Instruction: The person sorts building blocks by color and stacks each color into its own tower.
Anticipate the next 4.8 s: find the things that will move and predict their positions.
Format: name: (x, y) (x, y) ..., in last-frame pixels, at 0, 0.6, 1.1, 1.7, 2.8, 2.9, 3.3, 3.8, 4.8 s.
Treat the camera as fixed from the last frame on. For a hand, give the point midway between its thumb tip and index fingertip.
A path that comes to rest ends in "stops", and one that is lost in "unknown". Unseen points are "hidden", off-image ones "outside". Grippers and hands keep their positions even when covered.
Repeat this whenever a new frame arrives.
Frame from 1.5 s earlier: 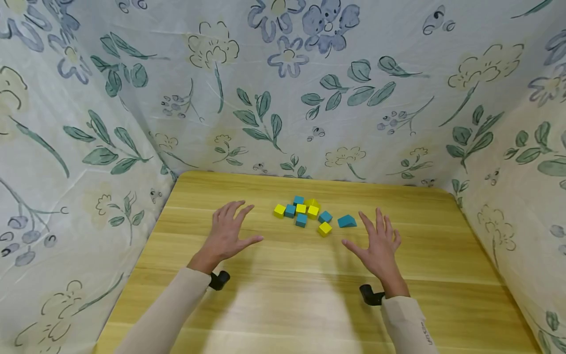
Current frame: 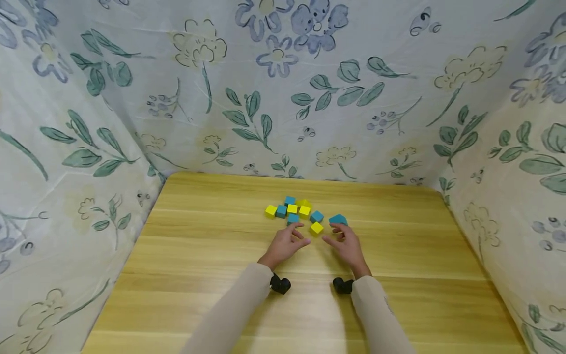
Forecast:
yellow cube: (317, 229) (317, 228) (317, 227) (316, 230) (270, 252) (265, 252) (256, 252) stops
left hand: (312, 233) (319, 229) (319, 230) (318, 234) (272, 255) (268, 255) (258, 255) stops
right hand: (332, 231) (324, 232) (323, 232) (322, 234) (276, 255) (272, 255) (262, 254) (262, 254) (303, 226)

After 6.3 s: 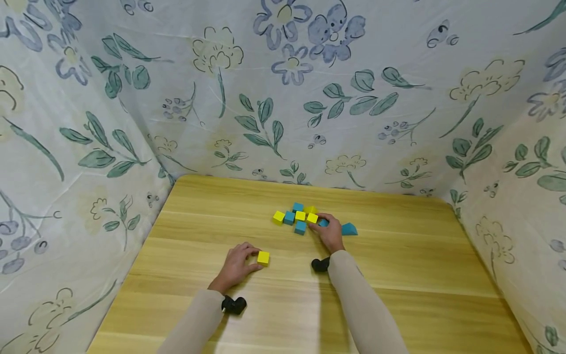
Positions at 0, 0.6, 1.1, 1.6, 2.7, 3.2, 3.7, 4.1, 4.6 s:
yellow cube: (312, 218) (312, 219) (314, 216) (296, 231) (274, 260) stops
right hand: (318, 220) (318, 221) (319, 217) (301, 233) (278, 263) (278, 262) (278, 262) (278, 262) (302, 245)

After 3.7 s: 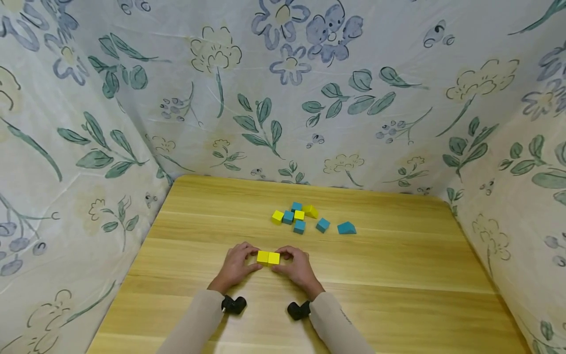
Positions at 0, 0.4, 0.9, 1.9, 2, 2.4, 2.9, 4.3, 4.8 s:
blue cube: (323, 225) (323, 225) (323, 225) (326, 218) stops
right hand: (277, 261) (277, 261) (301, 244) (304, 214) (304, 214) (304, 214) (305, 214) (304, 218) (305, 220)

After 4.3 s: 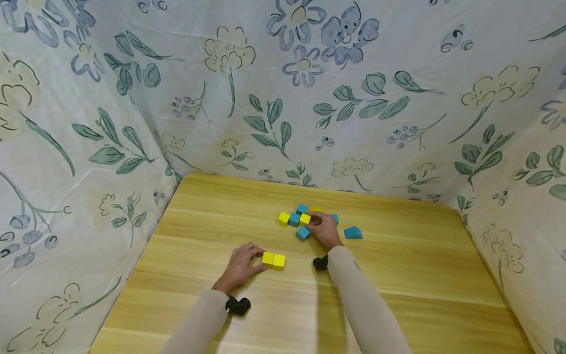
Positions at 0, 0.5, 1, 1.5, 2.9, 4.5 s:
yellow cube: (305, 219) (305, 220) (308, 220) (314, 220) (270, 253) (268, 254)
right hand: (310, 221) (311, 223) (313, 224) (318, 223) (274, 255) (273, 259)

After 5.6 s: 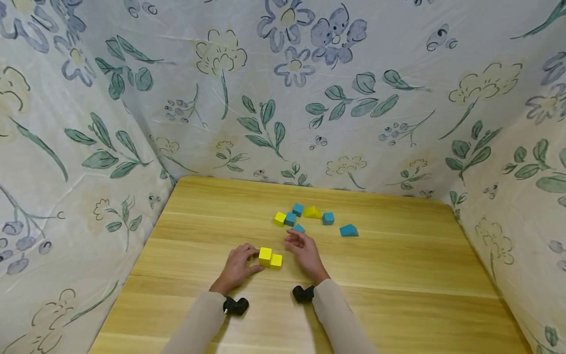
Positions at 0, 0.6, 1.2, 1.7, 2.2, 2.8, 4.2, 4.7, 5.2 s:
yellow cube: (279, 218) (279, 218) (279, 220) (279, 221) (279, 222) (281, 226) (277, 256) stops
blue cube: (299, 229) (301, 217) stops
right hand: (290, 237) (286, 221) (283, 220) (283, 222) (283, 224) (285, 228) (281, 260) (280, 259) (289, 257)

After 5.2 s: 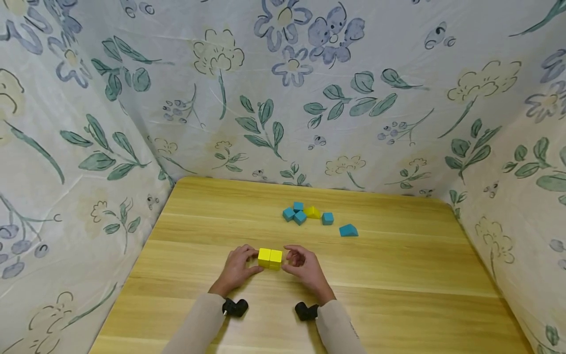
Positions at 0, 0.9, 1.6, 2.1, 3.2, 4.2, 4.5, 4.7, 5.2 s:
yellow wedge block: (313, 212) (313, 212) (311, 211) (311, 212) (312, 202) (280, 242) (276, 249) (274, 251) (270, 253)
right hand: (288, 257) (320, 212) (318, 213) (319, 214) (319, 204) (287, 245) (281, 251) (279, 252) (275, 254)

